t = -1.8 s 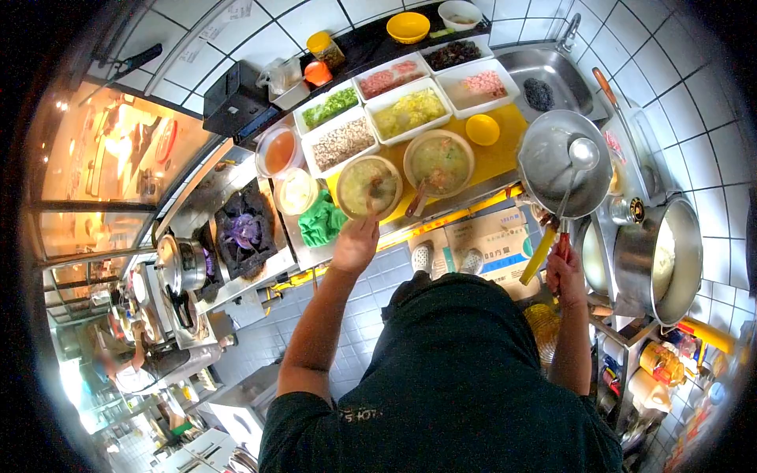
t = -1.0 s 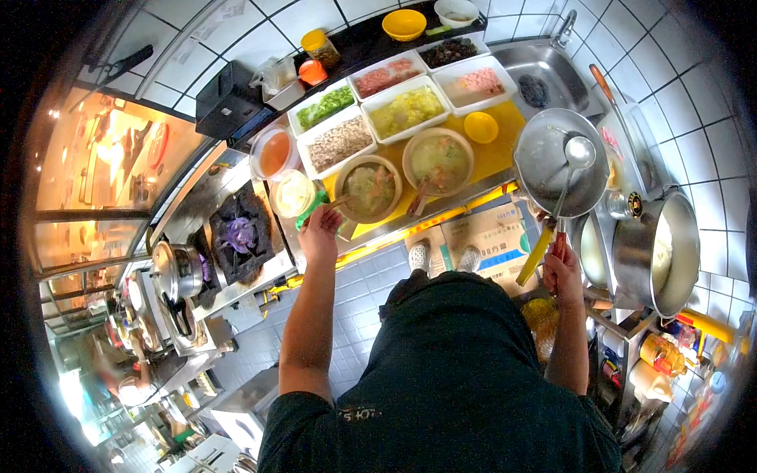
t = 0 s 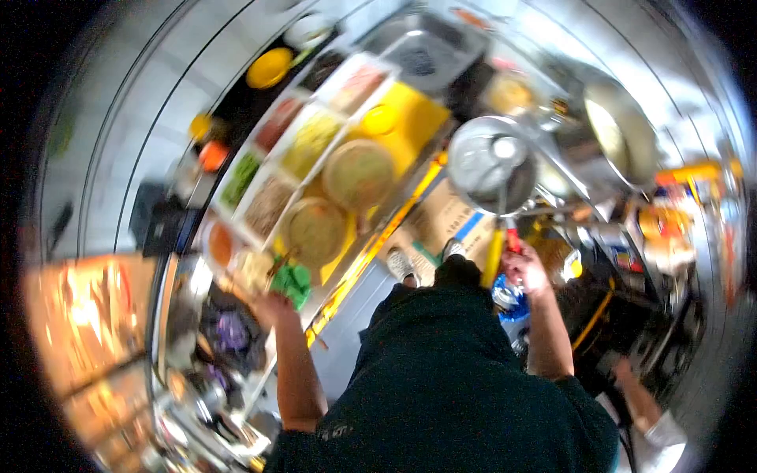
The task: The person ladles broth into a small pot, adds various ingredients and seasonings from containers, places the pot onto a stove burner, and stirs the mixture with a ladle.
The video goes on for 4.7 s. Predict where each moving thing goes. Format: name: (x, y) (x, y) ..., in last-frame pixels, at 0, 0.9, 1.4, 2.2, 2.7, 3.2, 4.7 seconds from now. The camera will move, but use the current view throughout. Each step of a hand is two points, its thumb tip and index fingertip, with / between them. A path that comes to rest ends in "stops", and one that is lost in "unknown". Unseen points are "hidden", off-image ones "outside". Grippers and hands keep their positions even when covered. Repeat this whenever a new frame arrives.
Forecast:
metal saucepan with red handle: (492, 168) (540, 230) (568, 168) (662, 126) (664, 125) (654, 115) (651, 115)
ladle with yellow handle: (500, 213) (540, 255) (571, 204) (655, 143) (659, 143) (650, 133) (646, 131)
long ladle with wooden handle: (513, 45) (513, 45) (517, 48) (516, 41) (531, 41) (541, 42) (529, 44)
left hand: (260, 285)/(267, 283) (528, 136)/(524, 112) (484, 24)/(483, 11) (505, 33)/(503, 32) (540, 39)/(536, 40) (544, 44)/(542, 46) (523, 58)/(526, 50)
right hand: (505, 256)/(505, 248) (542, 291)/(538, 285) (578, 254)/(577, 249) (649, 177)/(650, 180) (656, 178)/(656, 180) (650, 167)/(650, 168) (643, 164)/(645, 169)

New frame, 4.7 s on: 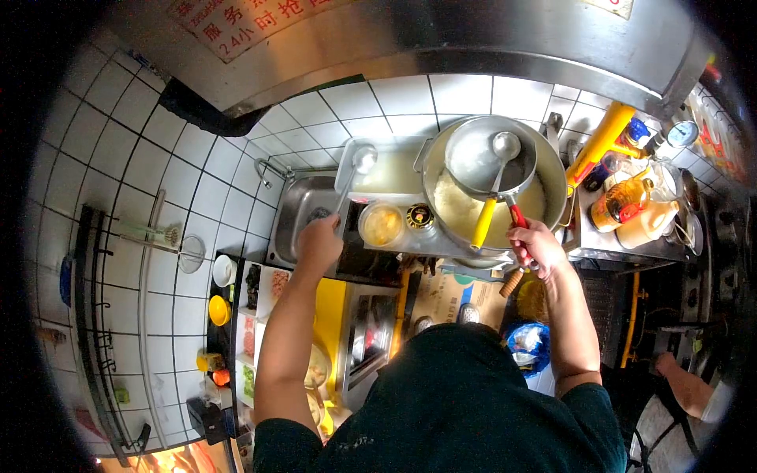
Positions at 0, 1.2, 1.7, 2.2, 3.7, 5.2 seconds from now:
metal saucepan with red handle: (490, 158) (485, 163) (528, 180) (527, 195) (595, 207) (579, 183)
ladle with yellow handle: (494, 187) (488, 191) (527, 208) (518, 226) (467, 184) (467, 180)
long ladle with wooden handle: (344, 196) (360, 188) (356, 193) (356, 157) stops
left hand: (333, 234)/(336, 219) (332, 255)/(331, 225) (312, 208)/(316, 204) (487, 295)/(492, 250) (450, 181)/(454, 179) (458, 177)/(460, 174)
right hand: (510, 232)/(515, 235) (507, 239)/(510, 242) (539, 260)/(539, 262) (516, 283)/(518, 283) (578, 290)/(579, 289) (576, 266)/(577, 266)

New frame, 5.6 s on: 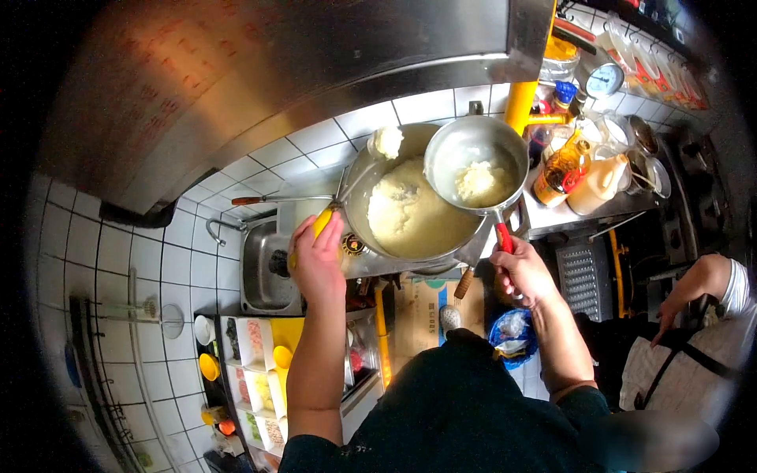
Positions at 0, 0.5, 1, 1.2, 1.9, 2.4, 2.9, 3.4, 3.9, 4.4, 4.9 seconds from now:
metal saucepan with red handle: (475, 166) (270, 327) outside outside outside stops
ladle with yellow handle: (350, 189) (291, 336) outside outside outside outside stops
empty clay pot with brown interior: hidden hidden hidden hidden hidden hidden hidden hidden (457, 247) (454, 244) (443, 296)
left hand: (311, 227)/(315, 217) (339, 412)/(320, 395) outside outside outside outside outside (438, 443)/(433, 447) (438, 428)/(424, 435) (433, 422)/(420, 429) (431, 433)/(417, 435)
right hand: (494, 256)/(497, 253) (362, 371)/(363, 366) outside outside outside outside (416, 439)/(426, 436) (445, 311)/(445, 318) (448, 257)/(451, 257) (448, 244)/(450, 243) (439, 311)/(440, 311)

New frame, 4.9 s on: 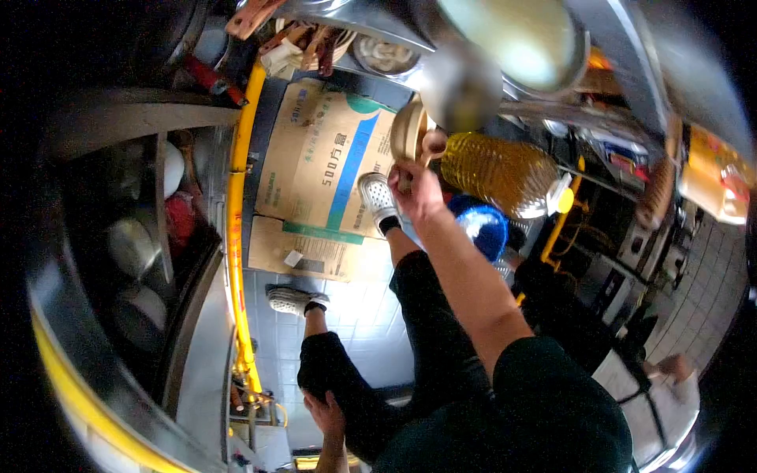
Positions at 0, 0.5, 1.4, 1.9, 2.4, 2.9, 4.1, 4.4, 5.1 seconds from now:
empty clay pot with brown interior: (409, 132) (496, 245) outside outside outside stops
brown wooden soup spoon: (431, 147) (326, 250) outside outside stops
left hand: (329, 393)/(301, 389) (330, 426)/(314, 418) outside outside outside outside outside outside outside
right hand: (401, 162)/(401, 162) (502, 289)/(495, 290) outside unknown

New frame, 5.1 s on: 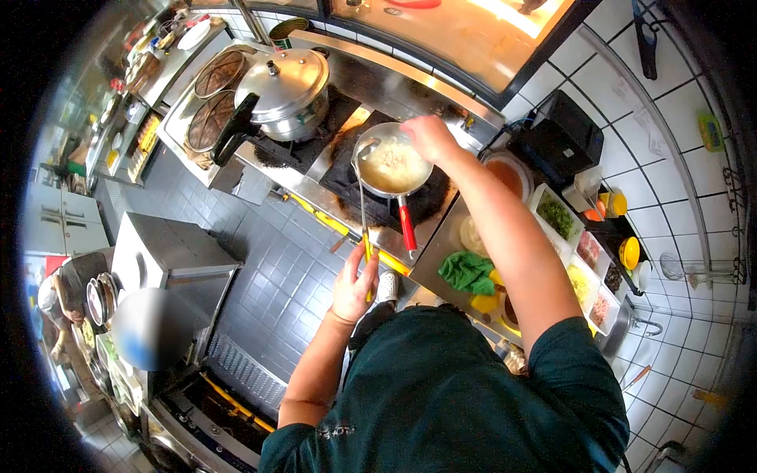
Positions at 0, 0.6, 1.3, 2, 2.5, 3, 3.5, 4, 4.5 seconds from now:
ladle with yellow handle: (362, 207) (377, 212) (524, 262) (570, 293) (577, 301) (577, 312) (564, 293) (471, 236) (513, 261)
left hand: (372, 271)/(377, 255) (383, 265)/(390, 250) (541, 310)/(538, 301) (583, 330)/(580, 323) (581, 331)/(590, 324) (572, 343)/(584, 337) (568, 309)/(570, 304) (501, 288)/(499, 276) (530, 306)/(542, 292)
right hand: (409, 133)/(402, 130) (461, 201)/(453, 176) (615, 320)/(617, 316) (610, 276)/(610, 273) (610, 287)/(619, 281) (584, 313)/(585, 311) (584, 311)/(586, 312) (581, 306)/(584, 298) (577, 294)/(580, 287)

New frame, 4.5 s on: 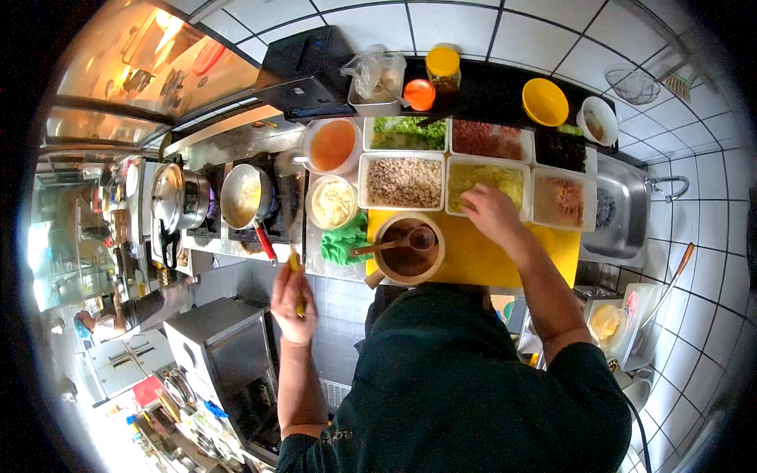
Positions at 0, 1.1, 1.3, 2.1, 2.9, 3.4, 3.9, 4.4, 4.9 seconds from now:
ladle with yellow handle: (293, 239) (382, 221) (367, 216) (333, 223) (280, 234) (561, 192) (584, 193) (578, 164) (586, 168)
left hand: (302, 281)/(301, 263) (354, 255)/(359, 241) (334, 248)/(340, 239) (298, 263)/(302, 254) (301, 277)/(295, 261) (525, 240)/(543, 223) (555, 229)/(566, 221) (565, 160)/(567, 158) (573, 164)/(574, 164)
right hand: (464, 209)/(466, 197) (443, 208)/(443, 204) (442, 209)/(440, 202) (438, 195)/(428, 180) (585, 182)/(591, 173) stops

